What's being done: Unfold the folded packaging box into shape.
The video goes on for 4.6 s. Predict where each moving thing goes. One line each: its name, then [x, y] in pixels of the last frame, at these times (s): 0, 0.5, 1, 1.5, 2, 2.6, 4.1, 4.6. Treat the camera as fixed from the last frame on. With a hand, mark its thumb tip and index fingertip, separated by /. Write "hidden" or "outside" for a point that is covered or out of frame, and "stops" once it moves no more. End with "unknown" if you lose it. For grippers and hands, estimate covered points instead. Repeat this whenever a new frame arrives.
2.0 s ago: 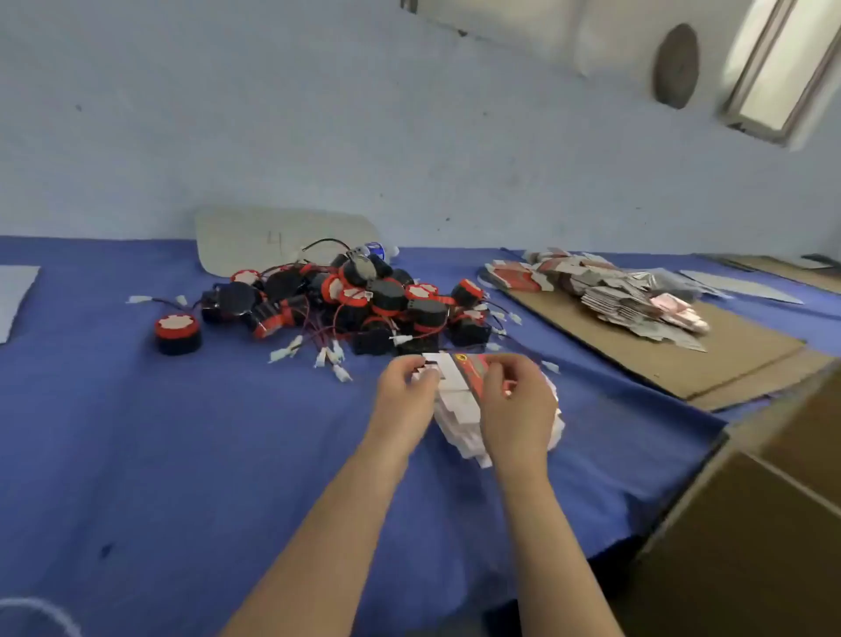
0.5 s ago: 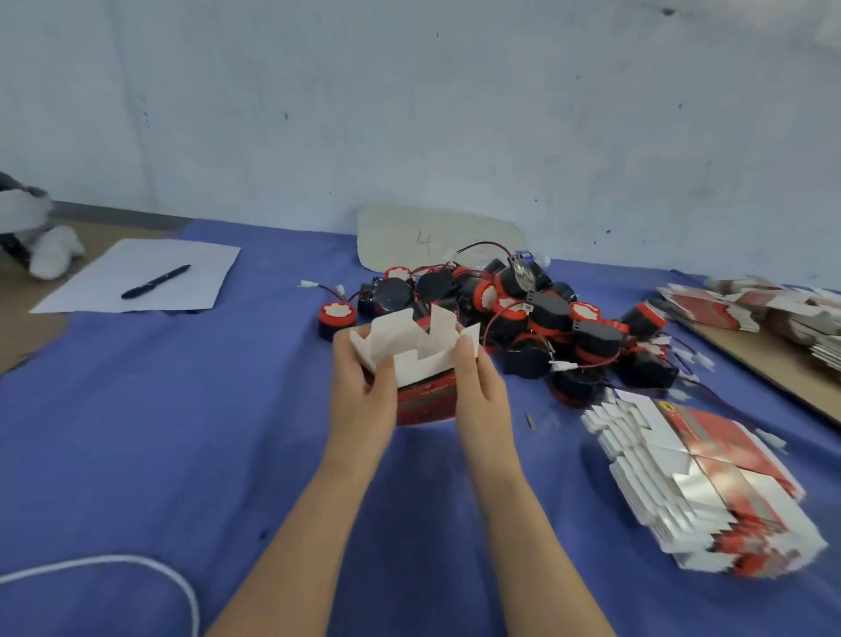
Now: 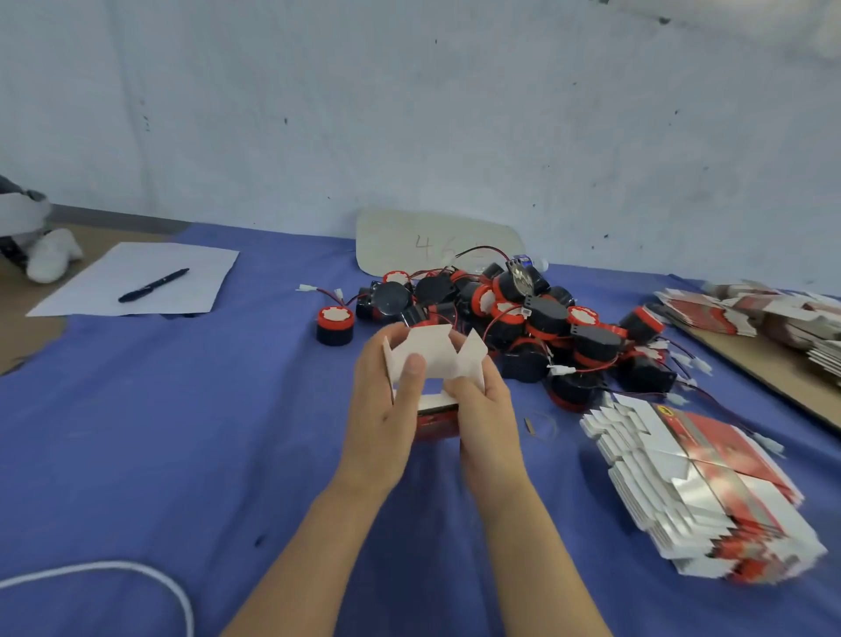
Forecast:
red and white packaging box: [434, 384] [430, 389] [423, 403] [411, 405] [420, 401] [416, 381] [403, 427] [405, 434]
left hand: [410, 348]/[421, 325] [402, 349]/[400, 318] [398, 396]/[420, 347] [375, 382]/[399, 358] [369, 354]/[394, 340] [401, 372]/[410, 361] [367, 395]/[367, 393] [390, 396]/[396, 378]
right hand: [448, 386]/[440, 331] [453, 349]/[431, 337] [439, 398]/[424, 372] [406, 396]/[409, 365] [423, 374]/[408, 367] [438, 389]/[447, 349] [425, 395]/[415, 379] [429, 443]/[405, 414]

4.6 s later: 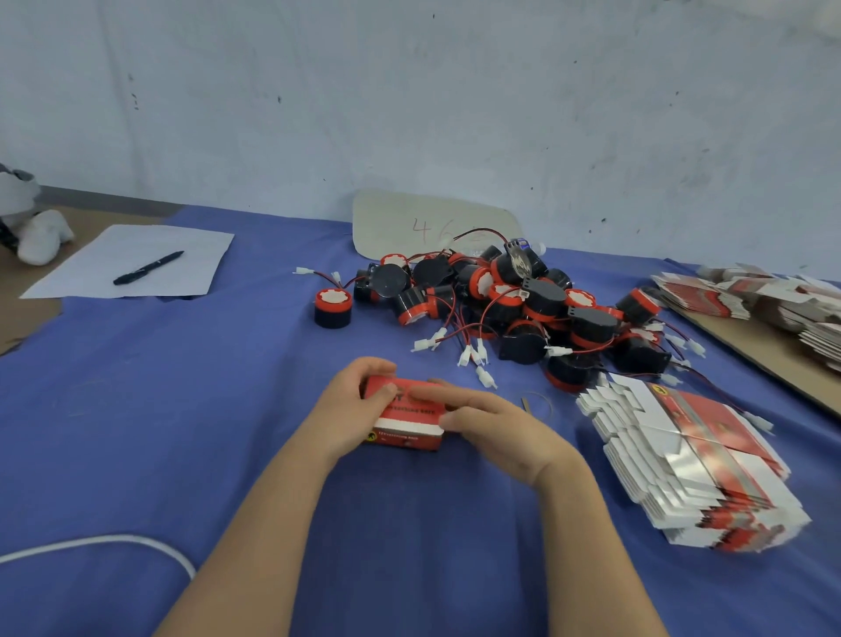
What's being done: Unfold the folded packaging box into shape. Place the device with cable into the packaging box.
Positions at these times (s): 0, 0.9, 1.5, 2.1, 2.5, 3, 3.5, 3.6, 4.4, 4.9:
red and white packaging box: [405, 414] [437, 411] [430, 430] [422, 386] [371, 372] [383, 384] [395, 385] [399, 391] stops
red and black round device with cable: [414, 305] [414, 305] [414, 305] [414, 305] [449, 360] [442, 353] [459, 263] [415, 309] [458, 351] [452, 371]
red and black round device with cable: [523, 343] [523, 343] [523, 343] [523, 343] [523, 343] [523, 343] [476, 385] [479, 385] [512, 387] [512, 387]
left hand: [389, 377]/[395, 359] [439, 382]/[417, 351] [427, 345]/[435, 341] [413, 381]/[407, 360] [349, 367]/[334, 336] [348, 364]/[344, 342] [363, 369]/[368, 342] [366, 364]/[376, 350] [362, 344]/[386, 355] [331, 368]/[348, 350]
right hand: [429, 421]/[405, 393] [458, 362]/[445, 379] [447, 440]/[444, 448] [479, 384]/[483, 363] [509, 409]/[517, 424] [421, 354]/[462, 335] [442, 259]/[452, 261] [410, 299]/[395, 314] [466, 328]/[464, 354] [456, 351]/[445, 375]

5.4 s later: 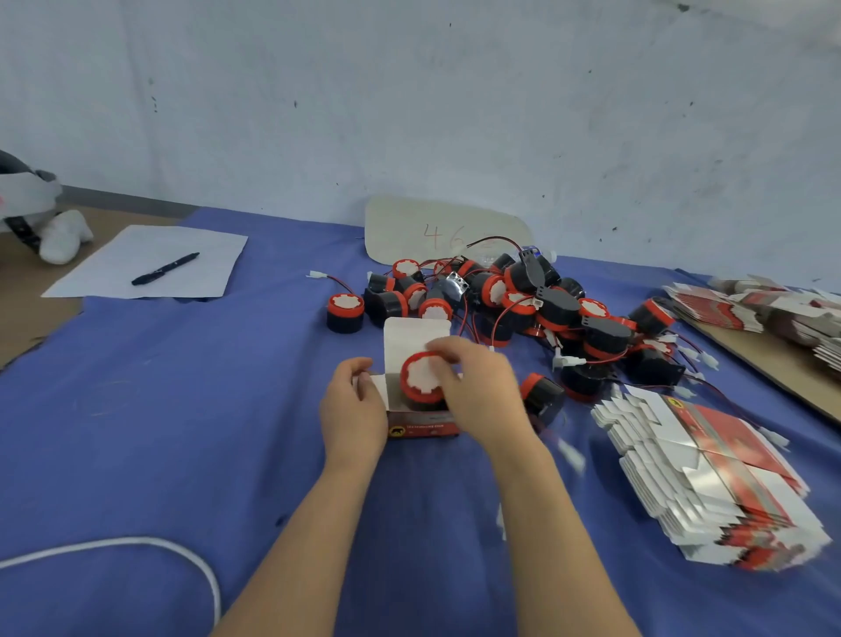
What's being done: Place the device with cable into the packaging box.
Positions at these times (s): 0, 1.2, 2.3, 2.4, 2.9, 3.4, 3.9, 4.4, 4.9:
red and black round device with cable: [424, 380] [415, 394] stops
left hand: [353, 374]/[368, 358] [414, 376]/[341, 320] stops
right hand: [437, 353]/[425, 339] [495, 337]/[525, 330] [483, 382]/[449, 372] [485, 380]/[449, 372] [454, 369]/[441, 373] [469, 363]/[460, 359] [457, 374]/[444, 373] [473, 371]/[457, 371] [465, 371]/[455, 365]

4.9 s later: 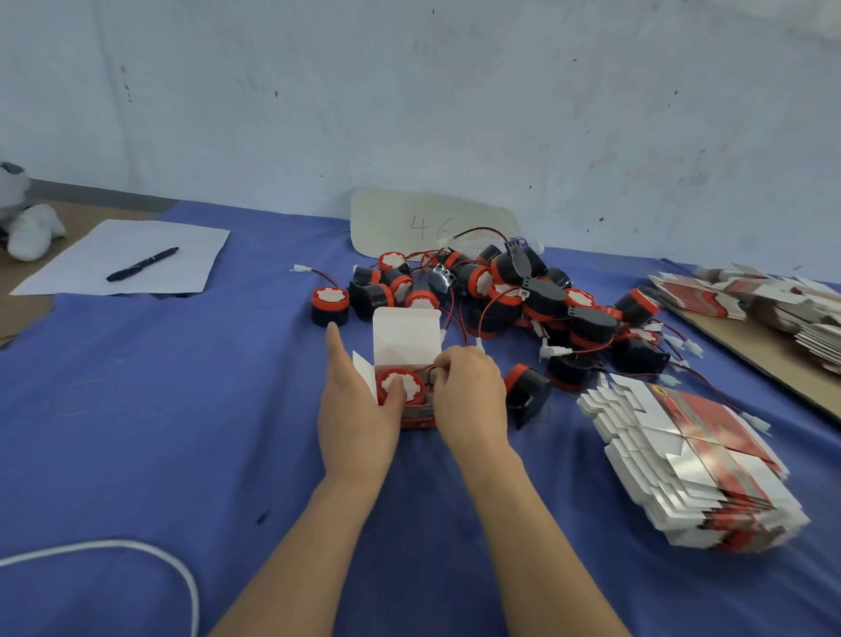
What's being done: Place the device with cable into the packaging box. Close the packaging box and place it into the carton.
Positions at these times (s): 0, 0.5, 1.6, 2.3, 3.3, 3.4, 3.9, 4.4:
left hand: [396, 372]/[327, 317] [401, 374]/[356, 328] [379, 378]/[392, 364] [411, 377]/[403, 354] [405, 382]/[408, 358] [401, 384]/[410, 361] [401, 370]/[404, 360] [420, 389]/[410, 353]
right hand: [451, 363]/[441, 357] [447, 377]/[446, 376] [431, 387]/[440, 338] [426, 382]/[418, 362] [424, 383]/[423, 359] [423, 381]/[419, 362] [433, 368]/[442, 344] [441, 372]/[441, 347]

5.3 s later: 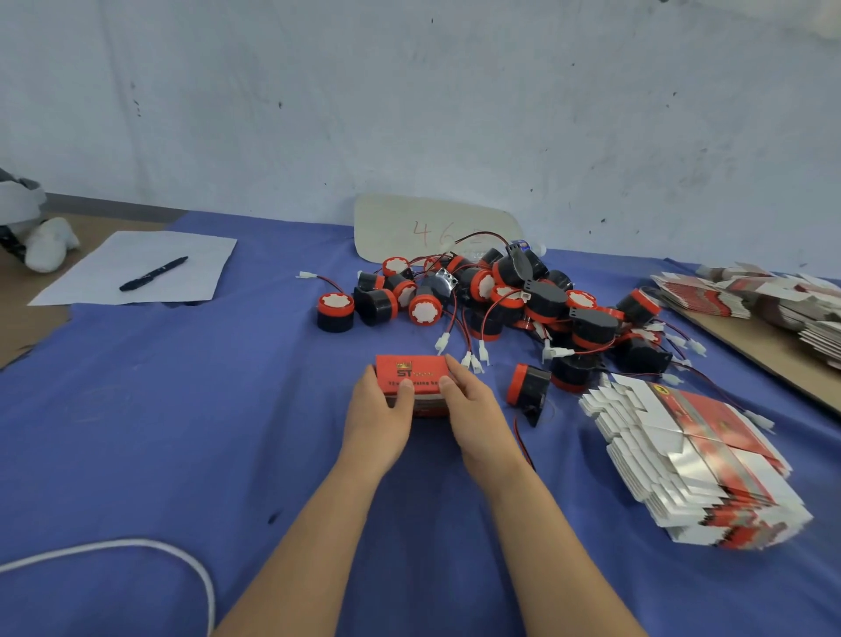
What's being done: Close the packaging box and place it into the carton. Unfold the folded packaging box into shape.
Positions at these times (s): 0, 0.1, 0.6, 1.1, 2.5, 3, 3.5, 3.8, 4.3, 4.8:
red and white packaging box: [413, 384] [412, 384] [411, 382] [479, 304] hidden hidden hidden hidden hidden hidden
red and white packaging box: hidden hidden hidden hidden [705, 428] [767, 311] [402, 309] [365, 332] [385, 332] [402, 362]
left hand: [405, 374]/[398, 365] [403, 375]/[396, 364] [401, 379]/[391, 357] [455, 295]/[447, 263] [662, 414]/[626, 388] [690, 331]/[680, 328] [354, 287]/[353, 265] [350, 315]/[323, 301] [371, 323]/[359, 314] [385, 354]/[378, 327]
right hand: [440, 381]/[424, 357] [439, 379]/[435, 356] [438, 383]/[421, 365] [499, 311]/[516, 284] [727, 443]/[753, 470] [824, 362]/[840, 371] [442, 306]/[445, 298] [415, 326]/[400, 323] [416, 324]/[392, 359] [405, 361]/[417, 321]

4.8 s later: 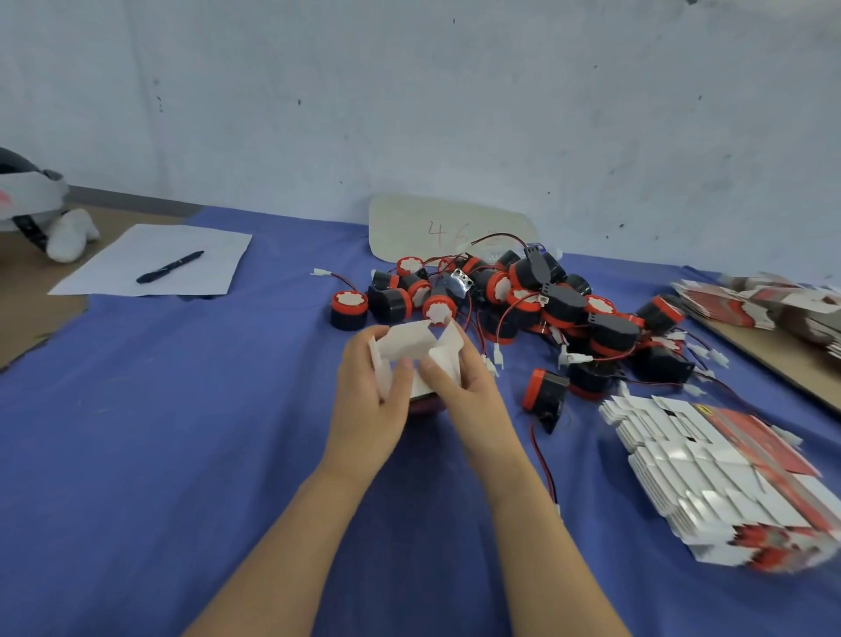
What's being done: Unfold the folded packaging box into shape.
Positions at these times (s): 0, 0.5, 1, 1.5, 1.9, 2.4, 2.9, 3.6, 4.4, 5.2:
red and white packaging box: [418, 365] [398, 360] [426, 375] [411, 373] [409, 385] [417, 390] [400, 366] [395, 364] [398, 372] [423, 380]
left hand: [401, 356]/[395, 329] [359, 368]/[380, 322] [401, 341]/[411, 312] [382, 377]/[398, 330] [372, 362]/[400, 322] [389, 387]/[398, 333] [375, 340]/[399, 336] [363, 336]/[371, 313] [355, 339]/[371, 342] [389, 375]/[382, 362]
right hand: [420, 363]/[434, 323] [401, 366]/[410, 335] [440, 379]/[435, 343] [427, 378]/[418, 344] [412, 374]/[413, 347] [421, 376]/[411, 356] [421, 350]/[423, 344] [403, 364]/[407, 350] [364, 412]/[372, 408] [437, 378]/[456, 346]

